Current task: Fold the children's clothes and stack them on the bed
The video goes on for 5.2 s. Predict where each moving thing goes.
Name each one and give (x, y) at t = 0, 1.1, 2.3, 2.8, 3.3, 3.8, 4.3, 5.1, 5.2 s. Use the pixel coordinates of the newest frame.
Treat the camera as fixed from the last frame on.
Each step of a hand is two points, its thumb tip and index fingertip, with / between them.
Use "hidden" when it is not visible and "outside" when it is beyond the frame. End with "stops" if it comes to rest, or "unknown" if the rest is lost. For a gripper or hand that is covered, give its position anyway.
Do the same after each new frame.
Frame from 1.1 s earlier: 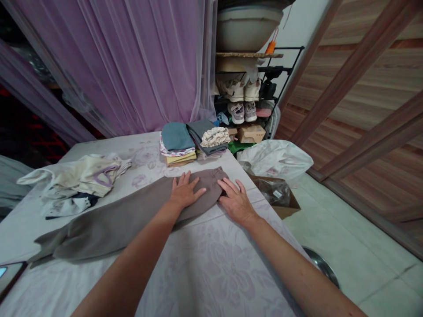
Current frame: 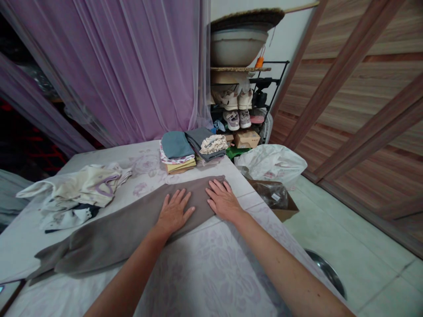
gray-brown pants: (132, 226) (165, 215) (159, 218) (168, 223) (194, 204) (195, 203) (189, 203) stops
left hand: (193, 208)/(190, 194) (53, 254)/(58, 252) (39, 239)/(47, 234) (171, 182)/(169, 172) (171, 204)/(168, 193) (184, 213)/(177, 199) (180, 221)/(176, 204) (159, 243)/(161, 243) (159, 242)/(161, 243)
right hand: (209, 200)/(205, 190) (174, 237)/(170, 224) (140, 264)/(143, 239) (163, 207)/(170, 181) (216, 188)/(217, 185) (217, 189)/(227, 172) (192, 206)/(192, 194) (176, 228)/(174, 228) (176, 237)/(174, 239)

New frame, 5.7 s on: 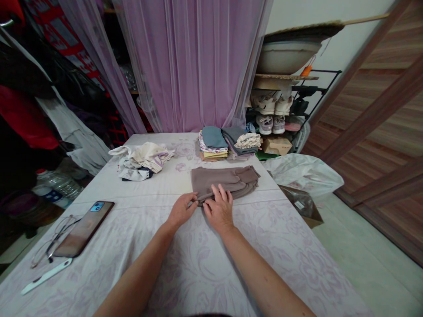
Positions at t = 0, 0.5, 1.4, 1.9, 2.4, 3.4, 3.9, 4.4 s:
gray-brown pants: (223, 182) (222, 182) (222, 180) (220, 185) (222, 184) (218, 180) (215, 180) (215, 189)
left hand: (195, 203)/(197, 204) (195, 204)/(198, 204) (207, 200)/(207, 189) (196, 186)/(191, 179) (203, 178)/(201, 176) (187, 165)/(191, 165) (180, 170)/(191, 173) (208, 185)/(190, 177)
right hand: (204, 204)/(204, 205) (203, 202)/(200, 207) (217, 199)/(214, 202) unknown

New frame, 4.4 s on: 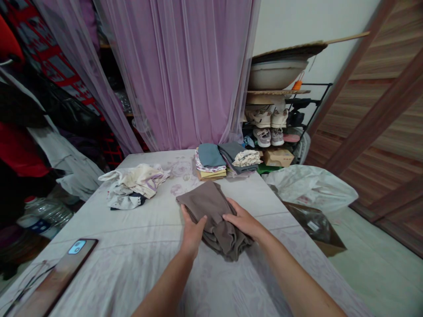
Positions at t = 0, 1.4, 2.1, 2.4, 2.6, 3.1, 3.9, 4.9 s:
gray-brown pants: (215, 218) (182, 166) (178, 155) (174, 142) (190, 120) (210, 150) (212, 152) (206, 157)
left hand: (207, 214)/(187, 202) (191, 186)/(183, 169) (172, 154)/(171, 150) (172, 127)/(169, 126) (188, 112)/(184, 108) (211, 163)/(214, 154) (212, 152)/(211, 149) (182, 204)/(185, 198)
right hand: (224, 215)/(224, 197) (198, 205)/(194, 201) (210, 207)/(204, 205) (218, 208)/(211, 207) (217, 207)/(210, 206) (218, 208)/(210, 205) (217, 209)/(208, 205) (217, 206)/(211, 205)

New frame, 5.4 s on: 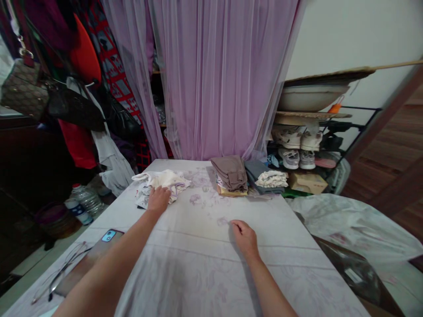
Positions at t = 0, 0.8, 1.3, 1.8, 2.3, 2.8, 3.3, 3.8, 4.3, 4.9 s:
cream patterned shirt with purple collar: (165, 181) (185, 218) (190, 213) (194, 218) (203, 207) (205, 239) (208, 242) (205, 242) (204, 239) (202, 234)
left hand: (169, 196)/(172, 195) (191, 172)/(192, 170) (178, 179)/(180, 179) (178, 222)/(180, 216) (168, 178)/(161, 176) (177, 207)/(176, 206) (175, 228)/(172, 233) (182, 197)/(182, 195) (180, 186)/(177, 186) (173, 217)/(172, 212)
right hand: (235, 224)/(229, 223) (204, 222)/(207, 199) (208, 208)/(204, 206) (208, 186)/(206, 186) (250, 155)/(255, 158) (240, 217)/(236, 219) (243, 229)/(238, 227) (249, 210)/(253, 210) (247, 203)/(247, 203) (237, 237)/(233, 236)

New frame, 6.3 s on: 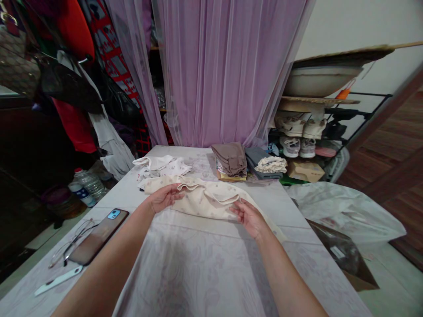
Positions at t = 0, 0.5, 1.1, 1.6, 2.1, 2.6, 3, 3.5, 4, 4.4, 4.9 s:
cream patterned shirt with purple collar: (208, 199) (206, 198) (212, 208) stops
left hand: (180, 186)/(183, 184) (176, 194)/(173, 195) (178, 202)/(173, 205) (169, 185)/(165, 187) (185, 201)/(185, 199) (180, 211)/(179, 204) (178, 212)/(178, 207) (176, 217)/(180, 207) (201, 215)/(199, 201) (199, 212)/(192, 199) (211, 216)/(208, 204)
right hand: (233, 201)/(235, 197) (234, 213)/(238, 209) (249, 210)/(249, 206) (258, 199)/(259, 201) (256, 200)/(254, 200) (244, 215)/(245, 206) (248, 222)/(247, 212) (248, 220)/(247, 214) (212, 222)/(210, 210) (228, 218)/(227, 207) (258, 215)/(254, 209)

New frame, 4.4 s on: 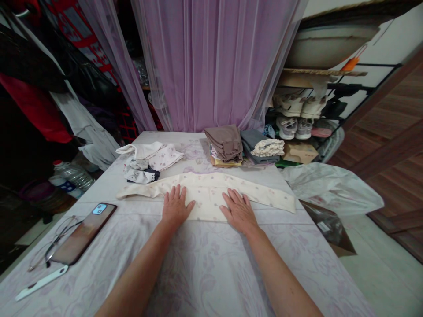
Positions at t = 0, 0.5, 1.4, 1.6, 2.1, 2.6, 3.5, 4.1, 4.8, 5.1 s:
white garment with navy trim: (141, 174) (141, 174) (141, 174) (141, 174) (141, 174) (141, 174) (141, 174) (141, 174) (133, 172) (138, 169)
left hand: (192, 202)/(184, 189) (205, 205)/(202, 193) (177, 202)/(180, 197) (153, 186)/(153, 183) (146, 182)/(146, 184) (151, 189)/(155, 184) (154, 198)/(154, 193) (146, 203)/(151, 199) (136, 201)/(142, 195) (134, 200)/(139, 195)
right hand: (222, 207)/(222, 195) (253, 201)/(249, 195) (238, 205)/(233, 202) (238, 205)/(234, 202) (238, 204)/(234, 202) (238, 204)/(234, 202) (236, 201)/(231, 198) (154, 186)/(156, 184) (137, 180)/(142, 156) (147, 168)/(146, 161)

